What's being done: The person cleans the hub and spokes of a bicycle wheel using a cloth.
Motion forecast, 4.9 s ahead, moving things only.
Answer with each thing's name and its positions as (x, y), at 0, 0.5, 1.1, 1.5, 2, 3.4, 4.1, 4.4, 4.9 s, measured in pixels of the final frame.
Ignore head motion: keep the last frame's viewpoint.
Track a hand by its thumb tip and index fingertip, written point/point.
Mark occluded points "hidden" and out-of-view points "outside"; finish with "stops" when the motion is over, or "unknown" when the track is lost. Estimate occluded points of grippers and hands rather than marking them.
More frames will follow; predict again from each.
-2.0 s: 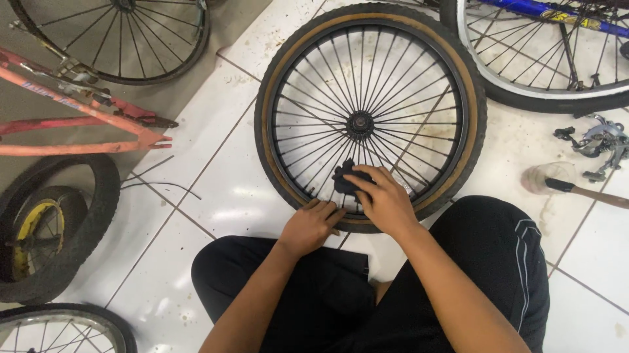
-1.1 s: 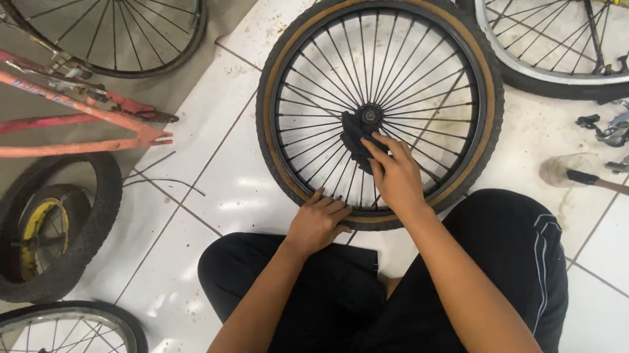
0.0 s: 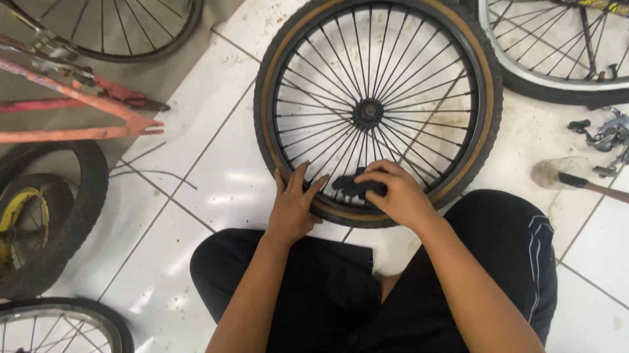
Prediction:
dark cleaning cloth: (357, 185) (355, 193) (345, 152) (331, 187) (353, 171) (360, 139) (353, 135) (339, 188) (335, 187)
left hand: (317, 221)/(327, 175) (337, 224)/(335, 169) (310, 213)/(326, 187) (305, 215)/(318, 199) (334, 227)/(336, 214) (326, 224)/(335, 203) (348, 232)/(349, 209) (343, 229)/(343, 214) (306, 205)/(318, 194)
right hand: (368, 196)/(359, 182) (364, 205)/(358, 193) (361, 168)/(345, 153) (346, 200)/(335, 193) (361, 187)/(351, 171) (373, 155)/(361, 138) (367, 162)/(353, 142) (362, 199)/(344, 191) (362, 197)/(343, 192)

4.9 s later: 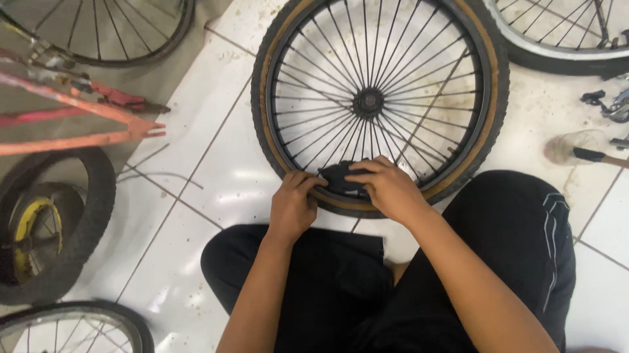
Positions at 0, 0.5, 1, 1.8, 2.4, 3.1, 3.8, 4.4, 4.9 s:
dark cleaning cloth: (341, 177) (337, 187) (367, 160) (355, 131) (350, 168) (348, 181) (340, 179) (330, 177) (346, 151)
left hand: (313, 198)/(324, 186) (306, 204)/(320, 198) (346, 218)/(344, 212) (340, 216)/(340, 201) (342, 216)/(340, 203) (287, 162)/(281, 157) (295, 162)/(266, 162) (282, 160)/(282, 167) (274, 160)/(273, 167)
right hand: (369, 186)/(349, 182) (361, 202)/(349, 195) (376, 161)/(365, 147) (379, 150)/(356, 125) (374, 188)/(354, 173) (373, 197)/(354, 187) (362, 189)/(346, 173) (348, 195)/(332, 184) (363, 172)/(348, 155)

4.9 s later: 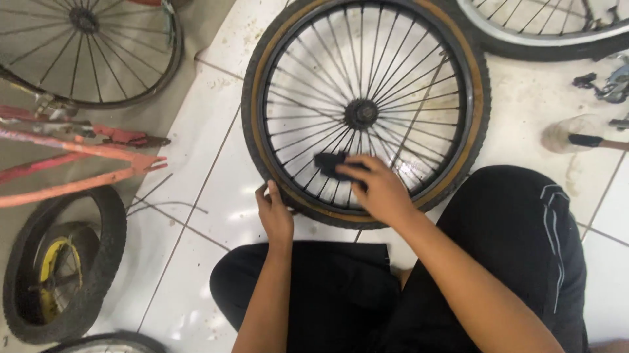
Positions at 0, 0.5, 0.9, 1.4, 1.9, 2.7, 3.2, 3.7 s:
black bicycle wheel with tan-wall tire: (366, 109) (365, 109) (363, 108) (360, 113) (360, 113) (360, 118) (358, 117) (352, 114)
dark cleaning cloth: (335, 166) (356, 154) (346, 193) (339, 174) (332, 177) (342, 181) (343, 165) (350, 160)
left hand: (268, 181)/(270, 187) (277, 181)/(268, 190) (279, 187)/(279, 196) (277, 192)/(259, 187) (275, 192)/(268, 190) (276, 194)/(264, 191) (272, 187)/(266, 189) (293, 203)/(287, 211)
right hand: (354, 184)/(338, 170) (365, 161)/(349, 140) (357, 192)/(340, 179) (356, 189)/(344, 175) (347, 189)/(328, 177) (357, 184)/(337, 169) (362, 170)/(338, 158) (368, 162)/(342, 155)

